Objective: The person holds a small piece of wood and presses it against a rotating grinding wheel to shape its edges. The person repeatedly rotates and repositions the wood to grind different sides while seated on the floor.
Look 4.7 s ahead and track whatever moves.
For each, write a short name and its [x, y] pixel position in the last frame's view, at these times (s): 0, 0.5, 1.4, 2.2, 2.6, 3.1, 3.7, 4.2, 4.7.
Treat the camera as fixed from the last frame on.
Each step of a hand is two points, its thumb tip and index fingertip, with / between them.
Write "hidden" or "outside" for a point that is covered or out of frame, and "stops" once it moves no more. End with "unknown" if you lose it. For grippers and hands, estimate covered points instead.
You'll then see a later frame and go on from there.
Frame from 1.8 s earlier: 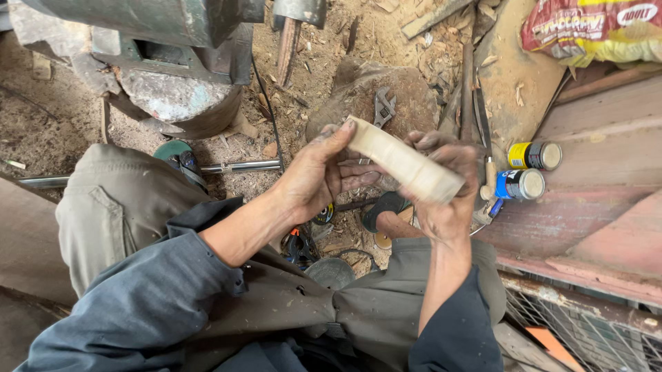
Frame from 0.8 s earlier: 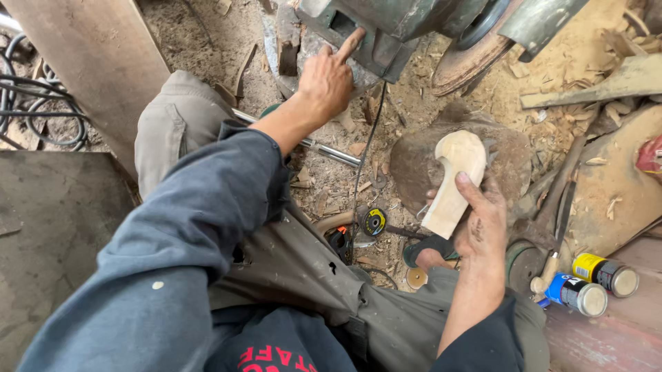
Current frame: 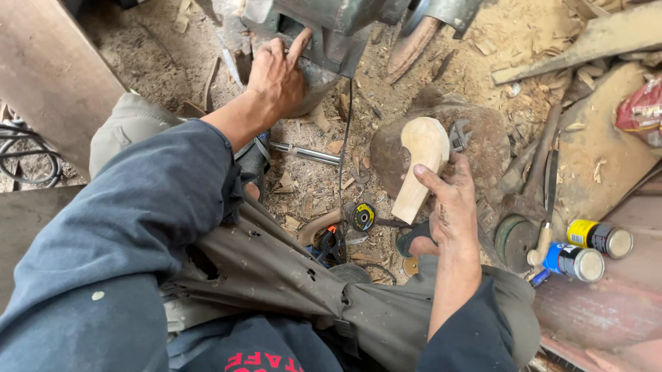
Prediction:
curved pale wooden handle blank: [424, 165] [417, 165] [419, 154] [425, 100] [424, 101] [422, 104] [426, 105] [419, 105] [421, 99]
left hand: [285, 83]/[273, 82] [302, 74]/[305, 42] [408, 201]/[410, 168] [425, 132]/[425, 137] [429, 129]/[431, 132] [430, 128]/[432, 134] [429, 132]/[426, 136] [426, 124]/[421, 133] [427, 114]/[423, 127]
right hand: [419, 168]/[436, 144] [414, 171]/[428, 152] [444, 164]/[441, 151] [443, 93]/[450, 68] [440, 88]/[441, 63] [436, 89]/[442, 65] [450, 84]/[453, 66] [435, 87]/[440, 68] [439, 83]/[446, 64]

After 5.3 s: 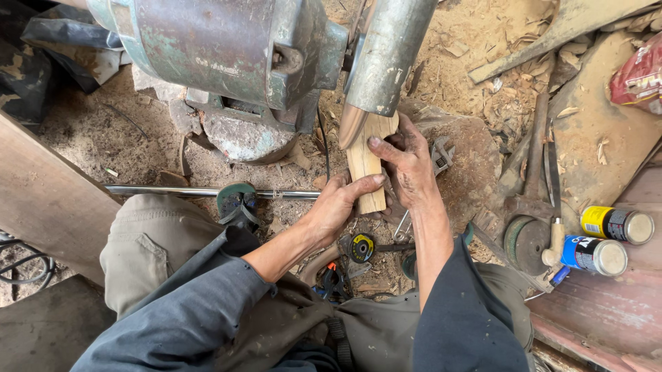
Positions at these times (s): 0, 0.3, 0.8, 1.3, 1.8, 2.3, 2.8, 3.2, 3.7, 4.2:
left hand: [378, 178]/[384, 179] [376, 174]/[379, 176] [373, 169]/[376, 173] [378, 187]/[383, 184] [378, 177]/[374, 175] [374, 168]/[373, 172] [379, 190]/[382, 189] [381, 195]/[382, 192] [374, 176]/[372, 171] [374, 177]/[373, 178]
right hand: [371, 143]/[381, 108] [374, 139]/[385, 105] [376, 135]/[388, 105] [370, 150]/[378, 115] [376, 140]/[390, 106] [379, 131]/[394, 104] [371, 150]/[380, 115] [373, 152]/[382, 116] [377, 133]/[388, 106] [378, 135]/[395, 102]

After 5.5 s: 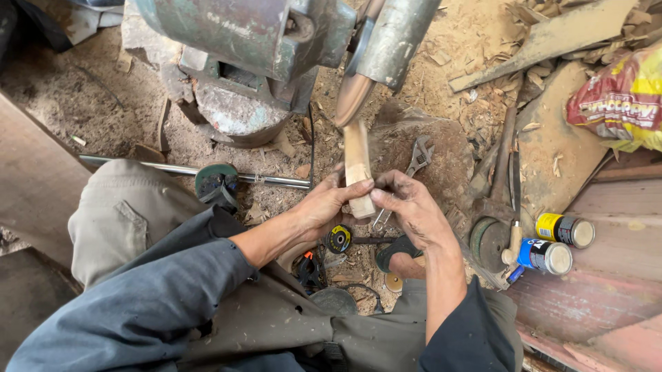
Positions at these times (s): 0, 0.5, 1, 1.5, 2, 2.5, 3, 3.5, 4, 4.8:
curved pale wooden handle blank: [358, 167] [371, 151] [355, 137] [357, 134] [360, 130] [355, 136] [355, 140] [358, 134] stops
left hand: [369, 182]/[360, 166] [372, 196]/[356, 159] [367, 177]/[356, 150] [374, 164]/[366, 148] [377, 153]/[370, 142] [369, 170]/[364, 153] [374, 172]/[367, 154] [375, 160]/[352, 130] [374, 150]/[357, 126] [373, 154]/[358, 128]
right hand: [372, 194]/[370, 184] [375, 162]/[391, 117] [369, 127]/[377, 92] [376, 113]/[379, 84] [384, 104]/[382, 81] [372, 119]/[377, 91] [379, 102]/[376, 84] [381, 97]/[376, 85] [381, 97]/[376, 90] [381, 94]/[379, 79]

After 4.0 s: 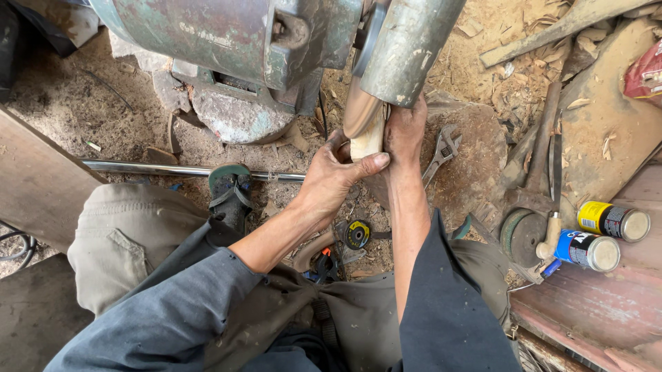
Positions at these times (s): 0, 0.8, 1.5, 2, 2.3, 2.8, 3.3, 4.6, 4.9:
curved pale wooden handle blank: [368, 134] [367, 137] [367, 134] [373, 126] [372, 123] [401, 144] [374, 139] [376, 127] [377, 127]
left hand: [384, 160]/[366, 127] [383, 165]/[368, 129] [378, 160]/[367, 127] [380, 150]/[367, 124] [379, 143]/[365, 120] [408, 201]/[379, 151] [381, 173]/[368, 142] [382, 149]/[382, 131] [383, 149]/[384, 132]
right hand: [394, 91]/[389, 81] [394, 89]/[391, 70] [395, 87]/[394, 72] [397, 86]/[392, 75] [398, 84]/[393, 76] [433, 109]/[397, 108] [399, 91]/[388, 82] [404, 85]/[413, 70] [404, 88]/[415, 72]

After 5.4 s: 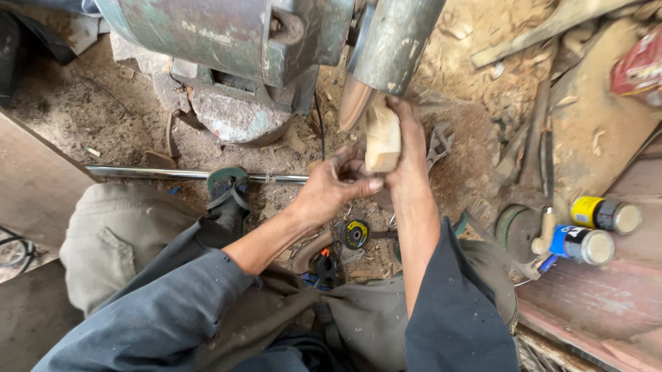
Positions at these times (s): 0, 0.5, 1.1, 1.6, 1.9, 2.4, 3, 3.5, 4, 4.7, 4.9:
curved pale wooden handle blank: [383, 136] [380, 161] [367, 134] [372, 139] [372, 143] [370, 148] [357, 145] [355, 138] [350, 134] stops
left hand: [377, 181]/[369, 153] [346, 177]/[353, 144] [378, 164]/[364, 130] [382, 163]/[373, 140] [383, 162]/[376, 141] [384, 166]/[381, 153] [366, 161]/[363, 155] [359, 151]/[351, 150] [352, 143]/[352, 146] [344, 139]/[344, 154] [345, 141]/[346, 155]
right hand: [399, 98]/[388, 93] [411, 132]/[384, 139] [392, 135]/[383, 110] [393, 126]/[384, 108] [390, 123]/[383, 108] [386, 124]/[382, 111] [381, 121]/[382, 109] [383, 116]/[392, 90] [381, 116]/[386, 96] [376, 117]/[381, 100] [374, 117]/[381, 98]

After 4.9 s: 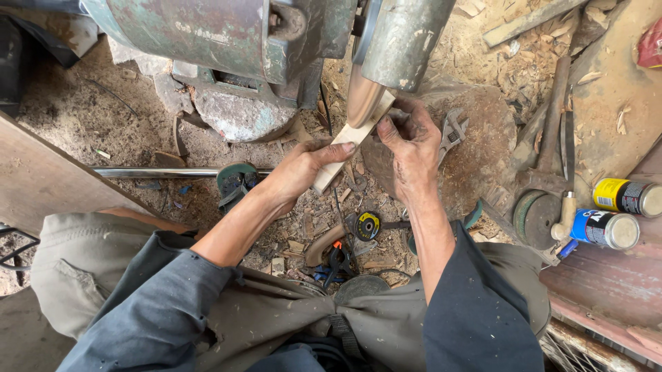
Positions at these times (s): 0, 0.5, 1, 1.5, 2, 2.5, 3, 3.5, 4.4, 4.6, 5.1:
curved pale wooden handle blank: [352, 136] [363, 143] [369, 144] [377, 143] [387, 139] [386, 131] [385, 148] [371, 155] [351, 157] [345, 157] [369, 148]
left hand: [350, 147]/[352, 160] [363, 157]/[361, 150] [373, 160]/[372, 141] [384, 158]/[373, 135] [386, 161]/[379, 124] [392, 157]/[382, 119] [393, 166]/[388, 146] [377, 169]/[371, 162] [357, 152]/[359, 159] [356, 151]/[356, 160] [348, 178]/[334, 150]
right hand: [380, 122]/[387, 101] [380, 123]/[392, 91] [383, 123]/[388, 93] [385, 129]/[398, 113] [401, 150]/[411, 127] [399, 139]/[403, 110] [400, 123]/[402, 103] [396, 117]/[400, 109] [400, 121]/[403, 128] [396, 119]/[397, 126] [415, 139]/[398, 126]

